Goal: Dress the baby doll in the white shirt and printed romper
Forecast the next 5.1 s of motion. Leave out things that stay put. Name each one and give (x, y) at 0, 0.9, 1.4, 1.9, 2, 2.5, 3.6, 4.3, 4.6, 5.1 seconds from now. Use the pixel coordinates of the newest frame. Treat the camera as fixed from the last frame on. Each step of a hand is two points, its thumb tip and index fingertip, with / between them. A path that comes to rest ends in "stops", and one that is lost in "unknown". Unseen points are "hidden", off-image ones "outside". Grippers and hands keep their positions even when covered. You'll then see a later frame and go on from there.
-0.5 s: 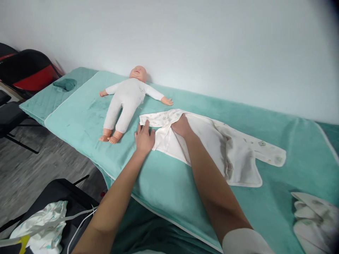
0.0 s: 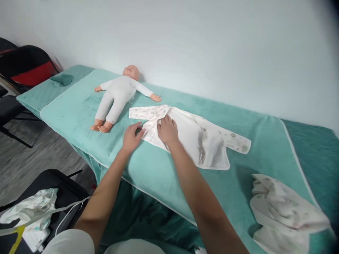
baby doll: (121, 92) (121, 92) (121, 92) (123, 91) (125, 93) (176, 119) (184, 137) (184, 136) (182, 137) (181, 133)
white printed baby shirt: (191, 136) (190, 130) (151, 124) (151, 124) (151, 124) (151, 124) (151, 124) (157, 132) stops
left hand: (143, 130)/(142, 123) (138, 135)/(140, 130) (106, 112)/(105, 105) (112, 94)/(115, 93) (113, 95)/(117, 93) (164, 127)/(162, 114) (161, 133)/(167, 129) (145, 111)/(146, 113) (147, 113)/(148, 114) (154, 122)/(159, 113)
right hand: (159, 123)/(160, 117) (169, 138)/(172, 128) (142, 93)/(147, 90) (128, 74)/(134, 76) (132, 73)/(140, 75) (188, 86)/(192, 84) (157, 116)/(158, 111) (159, 115)/(164, 115) (159, 115)/(166, 116) (194, 108)/(191, 104)

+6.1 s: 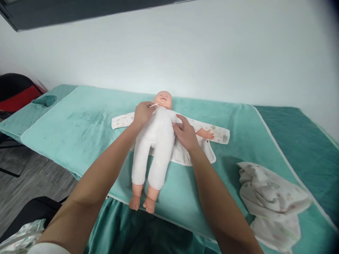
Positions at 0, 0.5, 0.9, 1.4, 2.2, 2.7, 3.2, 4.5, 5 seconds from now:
baby doll: (159, 130) (162, 131) (165, 131) (163, 136) (152, 116) (154, 120) (152, 136) stops
white printed baby shirt: (180, 150) (183, 147) (187, 145) (189, 145) (183, 141) (184, 135) (165, 124) (152, 130) (153, 128)
left hand: (156, 107)/(155, 111) (158, 112)/(160, 109) (159, 137)/(157, 133) (187, 124)/(193, 113) (178, 117)/(181, 117) (182, 119)/(184, 111) (155, 107)/(161, 108) (125, 134)/(117, 124) unknown
right hand: (173, 123)/(175, 116) (193, 119)/(190, 118) (208, 121)/(210, 119) (234, 110)/(220, 109) (209, 119)/(214, 123) (201, 116)/(200, 115) (171, 149)/(161, 129) (177, 156)/(179, 155) (168, 132)/(167, 134)

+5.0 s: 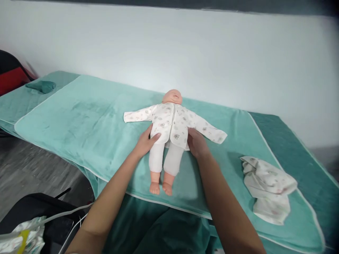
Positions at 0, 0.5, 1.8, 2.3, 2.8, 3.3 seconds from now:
baby doll: (169, 131) (173, 122) stops
white printed baby shirt: (172, 122) (176, 115) (178, 114) (188, 118) stops
printed romper pants: (269, 186) (269, 186) (269, 186) (269, 186) (261, 176) (176, 164)

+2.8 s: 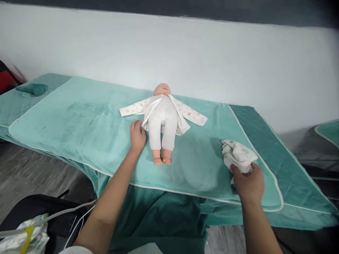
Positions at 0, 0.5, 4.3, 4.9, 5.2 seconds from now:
printed romper pants: (238, 157) (166, 151) (176, 153) (157, 142) (147, 141)
left hand: (141, 129)/(144, 122) (133, 156)/(136, 153) (90, 194)/(86, 191) (152, 129)/(146, 127) (142, 132)/(136, 131)
right hand: (228, 165)/(240, 161) (167, 163)/(173, 150) (188, 148)/(185, 142) (157, 132)/(153, 113) (158, 124)/(160, 122)

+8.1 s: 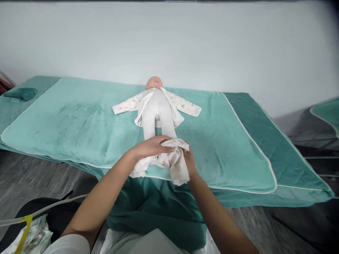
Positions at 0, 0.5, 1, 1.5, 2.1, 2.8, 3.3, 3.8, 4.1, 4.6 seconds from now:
printed romper pants: (167, 159) (156, 140) (154, 136) (151, 134) (152, 132) (150, 132) (155, 131) (154, 137) (154, 147) (153, 155)
left hand: (176, 150)/(175, 147) (157, 119)/(161, 117) (158, 118)/(157, 115) (157, 114)/(152, 116) (154, 109)/(150, 113) (154, 111)/(152, 116) (157, 118)/(155, 122) (150, 123)/(148, 126) (144, 140)/(144, 143) (142, 158)/(141, 158)

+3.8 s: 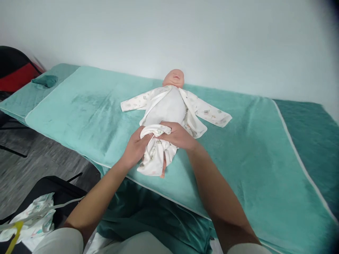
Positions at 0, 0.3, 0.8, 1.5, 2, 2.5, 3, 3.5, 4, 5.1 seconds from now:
baby doll: (169, 111) (169, 111) (169, 111) (169, 111) (169, 111) (165, 113) (168, 111) (169, 110) (169, 110) (172, 103)
printed romper pants: (156, 149) (154, 161) (153, 170) (153, 164) (152, 157) (150, 150) (150, 140) (149, 142) (150, 138) (164, 134)
left hand: (154, 132)/(152, 134) (142, 153)/(143, 155) (137, 173)/(138, 170) (138, 160)/(140, 165) (135, 141)/(136, 142) (141, 128)/(140, 128) (146, 118)/(144, 116) (142, 139)/(137, 149) (141, 122)/(139, 129) (157, 107)/(156, 102)
right hand: (154, 137)/(155, 134) (154, 144)/(152, 142) (155, 151)/(155, 151) (155, 146)/(153, 146) (149, 145)/(149, 140) unknown

